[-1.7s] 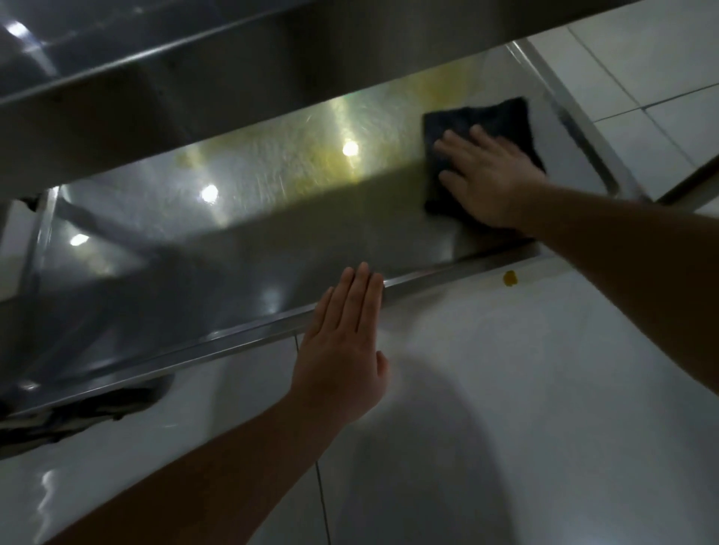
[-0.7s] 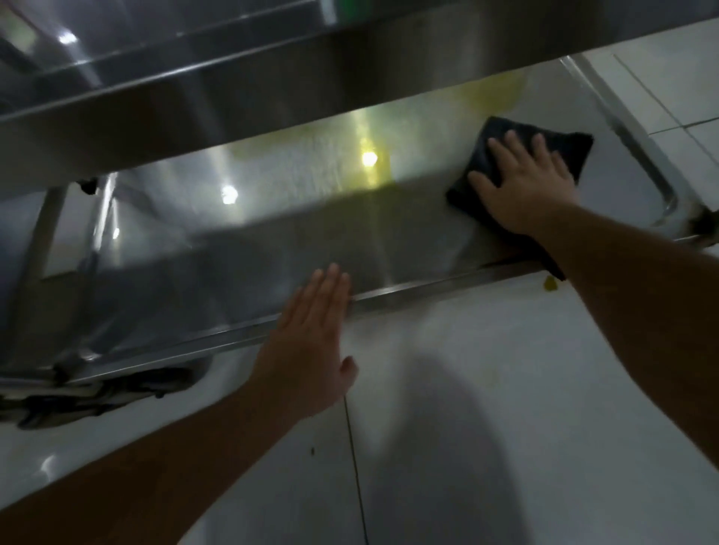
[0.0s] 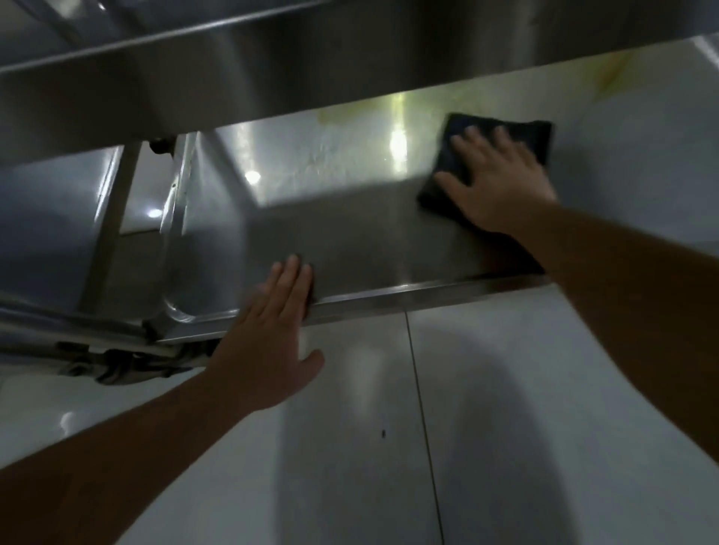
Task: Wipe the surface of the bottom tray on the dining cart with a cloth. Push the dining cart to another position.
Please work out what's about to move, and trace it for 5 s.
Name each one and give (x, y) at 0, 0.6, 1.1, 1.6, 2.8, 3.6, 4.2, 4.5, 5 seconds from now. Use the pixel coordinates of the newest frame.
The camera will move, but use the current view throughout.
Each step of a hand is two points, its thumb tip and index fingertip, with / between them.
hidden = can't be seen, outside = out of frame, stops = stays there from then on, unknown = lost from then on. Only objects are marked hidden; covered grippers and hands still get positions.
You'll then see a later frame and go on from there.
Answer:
dark cleaning cloth: (485, 164) (251, 207) (292, 187) (318, 198) outside hidden hidden hidden hidden
left hand: (326, 348)/(302, 262) (294, 340)/(246, 264) (294, 336)/(246, 265) (290, 338)/(248, 265) (367, 537)/(359, 420) unknown
right hand: (441, 174)/(459, 135) (209, 236)/(218, 194) (241, 193)/(273, 158) (281, 216)/(289, 178) outside/(531, 539) unknown

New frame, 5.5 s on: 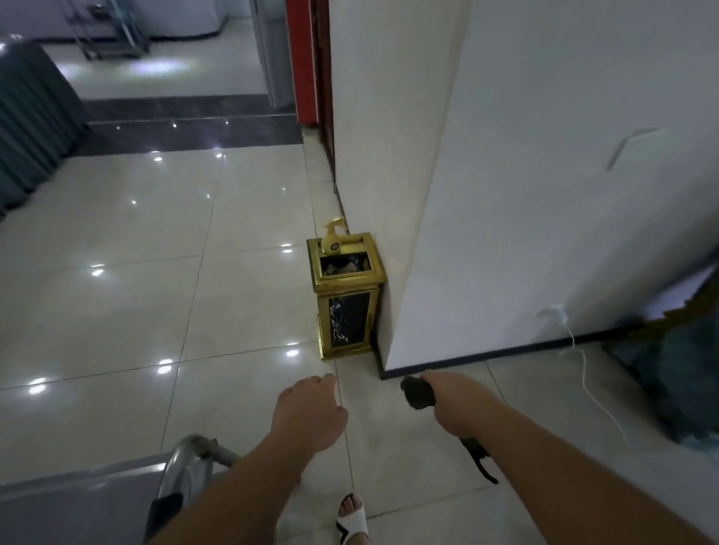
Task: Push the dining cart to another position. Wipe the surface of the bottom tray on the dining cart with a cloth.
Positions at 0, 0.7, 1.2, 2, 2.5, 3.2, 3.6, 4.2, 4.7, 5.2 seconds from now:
dark cleaning cloth: (419, 392) (293, 276) (205, 286) (34, 343) (68, 358) (127, 377) (154, 414) (198, 488) (232, 528) (245, 504)
left hand: (341, 400)/(335, 375) (250, 307)/(232, 304) (191, 321)/(167, 333) (42, 380)/(30, 406) (150, 351)/(158, 377) (187, 349)/(201, 365) (203, 388)/(215, 402) (246, 452)/(252, 459) (272, 470)/(286, 478) (261, 491)/(258, 488)
right hand: (439, 406)/(422, 387) (309, 271)/(297, 274) (217, 272)/(202, 283) (40, 324)/(37, 339) (55, 345)/(68, 358) (112, 371)/(129, 378) (139, 409)/(154, 416) (189, 486)/(201, 488) (224, 522)/(227, 536) (249, 490)/(255, 510)

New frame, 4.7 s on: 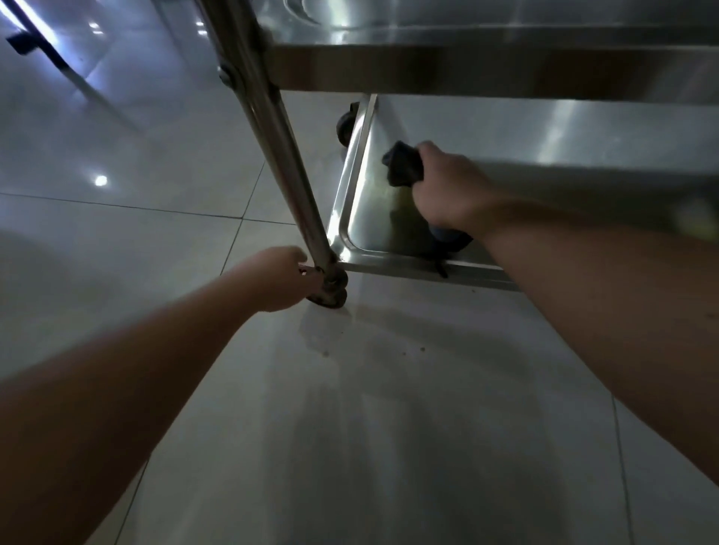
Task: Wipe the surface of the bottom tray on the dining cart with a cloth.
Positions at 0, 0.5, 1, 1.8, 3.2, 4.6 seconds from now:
dark cleaning cloth: (407, 169) (387, 227) (398, 168) (370, 179) (579, 255) outside
left hand: (320, 273)/(303, 259) (334, 206)/(339, 211) (327, 219)/(322, 228) (327, 221)/(316, 234) (506, 314)/(503, 270) (697, 347)/outside
right hand: (425, 183)/(417, 160) (375, 246)/(368, 217) (367, 180)/(378, 153) (343, 193)/(348, 162) (560, 299)/(549, 252) outside

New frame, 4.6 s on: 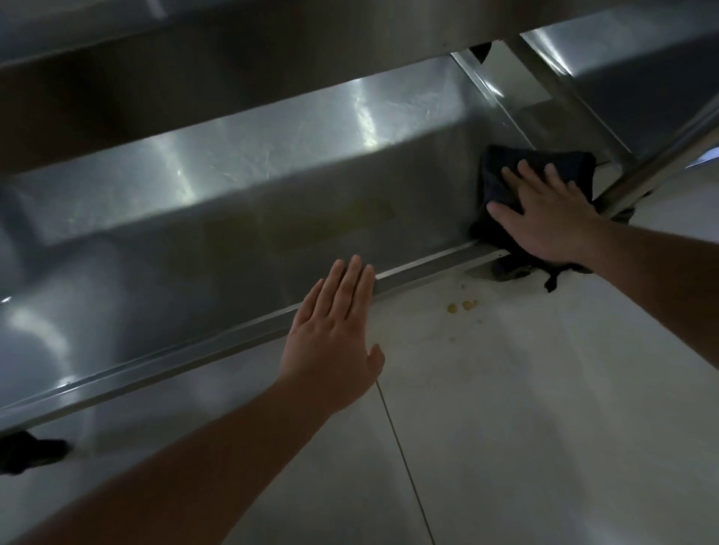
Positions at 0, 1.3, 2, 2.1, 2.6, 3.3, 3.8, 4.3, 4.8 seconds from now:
dark cleaning cloth: (535, 197) (422, 163) (260, 215) (329, 192) (200, 215) (233, 183) (117, 275) (195, 293) (356, 244)
left hand: (379, 340)/(362, 262) (376, 345)/(363, 263) (167, 396)/(113, 315) (136, 400)/(70, 322) (125, 399)/(53, 329) (120, 398)/(49, 331) (111, 405)/(64, 340) (116, 408)/(66, 326) (242, 371)/(203, 285)
right hand: (489, 202)/(503, 169) (396, 177)/(397, 146) (228, 239)/(233, 202) (293, 208)/(308, 174) (151, 236)/(176, 196) (184, 189)/(219, 160) (92, 310)/(94, 269) (160, 339)/(169, 281) (335, 279)/(334, 228)

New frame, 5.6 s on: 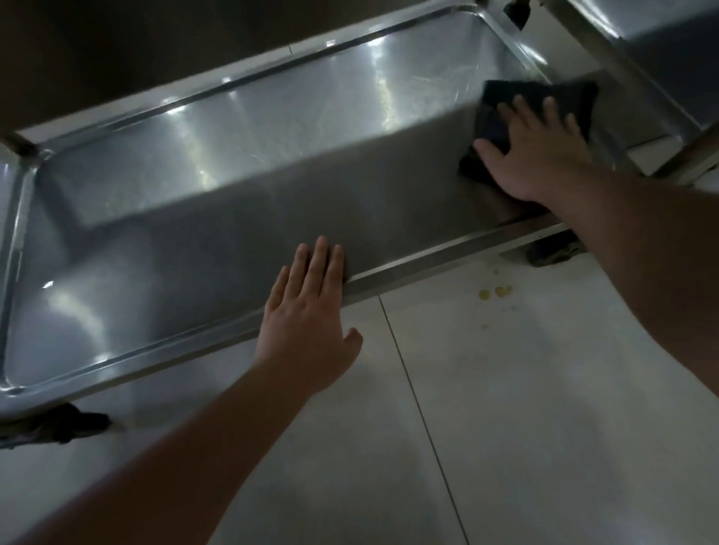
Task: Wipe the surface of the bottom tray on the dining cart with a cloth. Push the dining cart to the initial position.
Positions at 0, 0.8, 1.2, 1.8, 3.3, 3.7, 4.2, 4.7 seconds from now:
dark cleaning cloth: (530, 129) (390, 276) outside hidden hidden hidden hidden hidden
left hand: (360, 324)/(333, 240) (309, 350)/(293, 281) outside unknown
right hand: (475, 141)/(503, 108) (431, 311)/(372, 269) outside unknown

